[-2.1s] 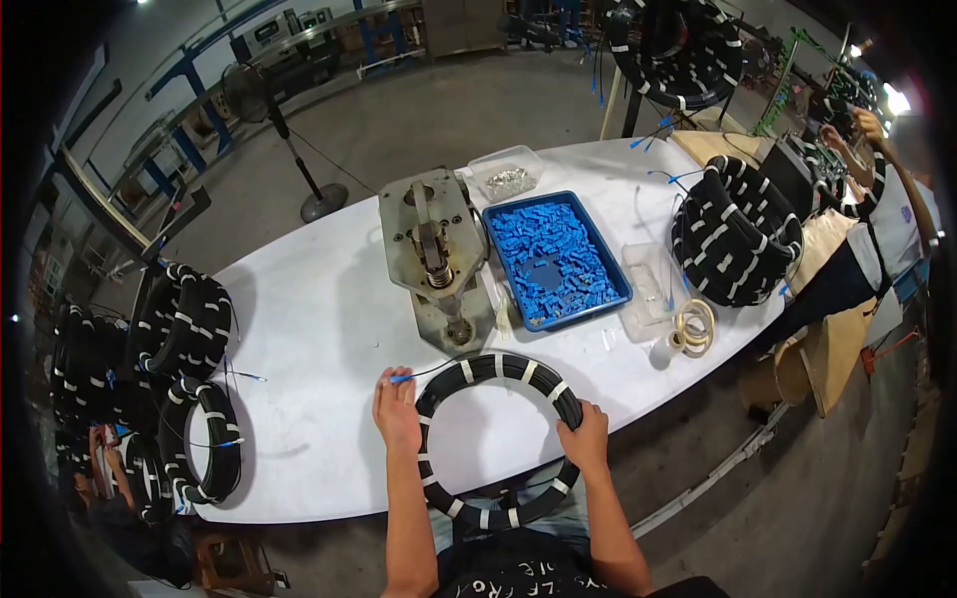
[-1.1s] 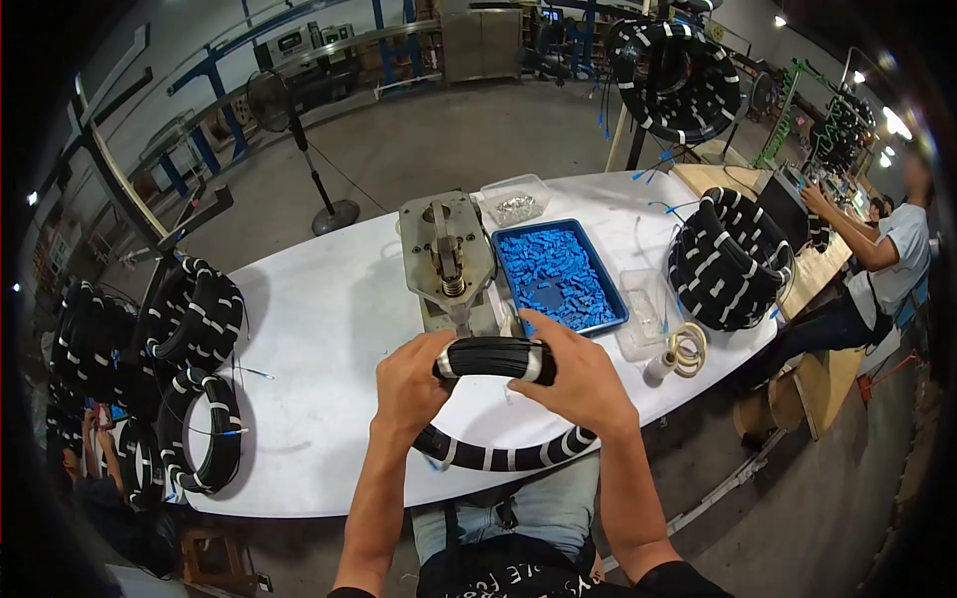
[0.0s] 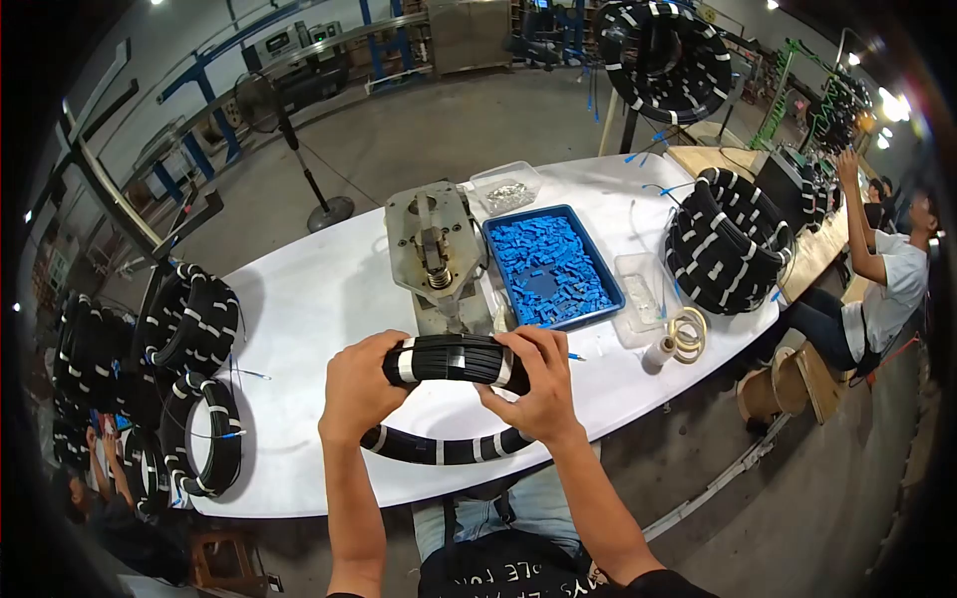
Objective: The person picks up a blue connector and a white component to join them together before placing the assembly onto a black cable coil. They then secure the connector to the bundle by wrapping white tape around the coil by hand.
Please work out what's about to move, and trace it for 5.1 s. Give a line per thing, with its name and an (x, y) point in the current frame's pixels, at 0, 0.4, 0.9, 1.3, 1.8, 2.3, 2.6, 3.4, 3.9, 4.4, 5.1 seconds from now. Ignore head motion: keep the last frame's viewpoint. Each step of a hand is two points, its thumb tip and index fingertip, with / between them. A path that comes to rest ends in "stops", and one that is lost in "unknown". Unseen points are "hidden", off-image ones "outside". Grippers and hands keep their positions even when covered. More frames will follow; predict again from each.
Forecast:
black cable coil with white tape bands: (453, 398) (451, 399) (444, 433) (455, 456) (458, 458) (447, 450) (445, 446) stops
left hand: (419, 373)/(411, 346) (403, 373)/(399, 345) (395, 404)/(383, 393) (408, 416)/(395, 397) (424, 402)/(404, 372) (452, 368)/(453, 359) (439, 357)/(435, 350) (449, 350)/(445, 353) (438, 343)/(437, 343) (438, 336)/(434, 349) (436, 333)/(427, 354)
right hand: (485, 385)/(501, 338) (490, 379)/(500, 334) (470, 379)/(455, 341) (469, 398)/(470, 369) (491, 374)/(493, 359) (468, 362)/(469, 355) (467, 342)/(468, 339) (473, 342)/(477, 348) (468, 334)/(468, 328) stops

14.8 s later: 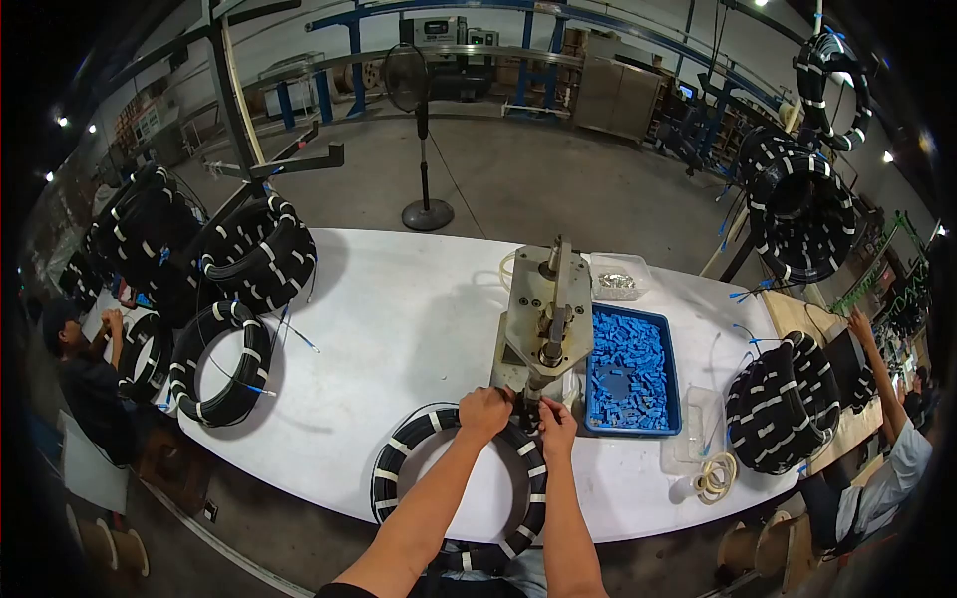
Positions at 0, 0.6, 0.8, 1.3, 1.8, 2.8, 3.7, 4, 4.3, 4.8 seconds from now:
left hand: (507, 389)/(495, 404) (506, 388)/(497, 403) (506, 384)/(497, 399) (506, 382)/(496, 399) (508, 384)/(498, 400) (507, 384)/(497, 403) (507, 395)/(504, 382) stops

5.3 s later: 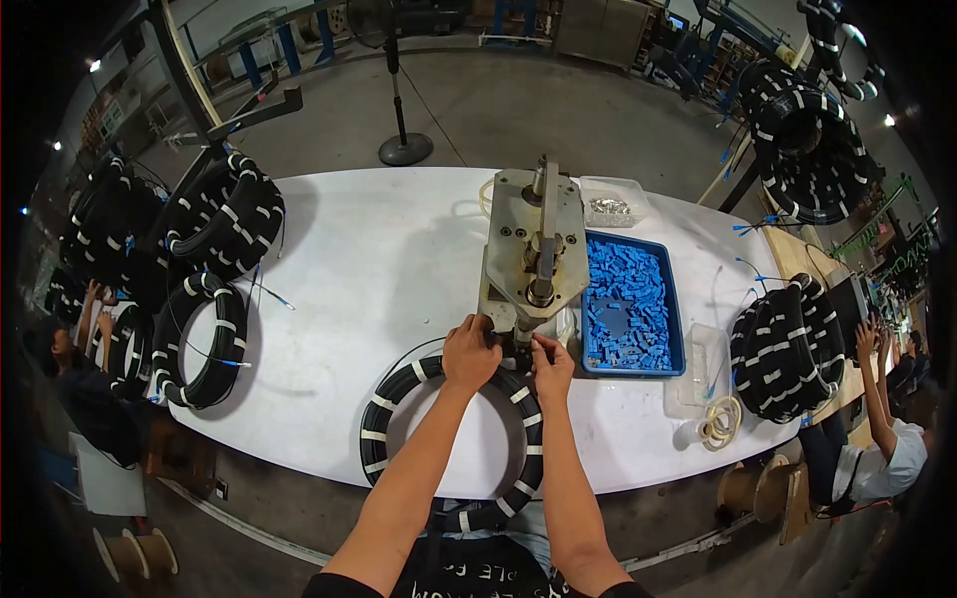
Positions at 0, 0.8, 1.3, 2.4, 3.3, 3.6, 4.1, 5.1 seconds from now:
black cable coil with white tape bands: (452, 443) (452, 443) (452, 445) (520, 468) (563, 432) (561, 437) stops
left hand: (494, 340)/(489, 326) (498, 339)/(493, 336) (496, 344)/(489, 353) (543, 373)/(533, 381) (592, 360)/(592, 356) (585, 353)/(584, 352) (583, 347)/(579, 348) (576, 348)/(583, 341)
right hand: (533, 342)/(532, 336) (534, 342)/(534, 335) (535, 359)/(536, 354) (586, 377)/(588, 369) (615, 363)/(617, 355) (615, 365)/(622, 354) (603, 349)/(620, 345) (599, 352)/(604, 339)

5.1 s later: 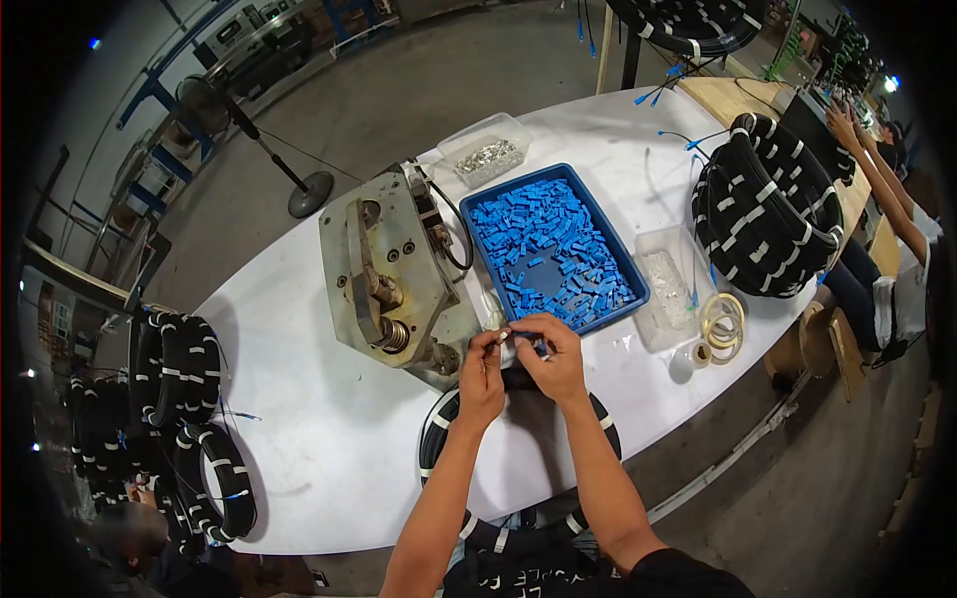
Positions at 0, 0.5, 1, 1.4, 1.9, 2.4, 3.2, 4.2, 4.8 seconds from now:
small blue connector housing: (519, 335) (513, 338) (508, 348) (489, 357) (489, 353) (494, 349) (490, 341) stops
left hand: (494, 346)/(500, 334) (490, 351)/(489, 347) stops
right hand: (518, 341)/(516, 324) (511, 347)/(507, 325) (512, 355)/(505, 339) (496, 369)/(487, 337) (499, 362)/(491, 342) (504, 358)/(496, 346) (495, 345)/(489, 334) stops

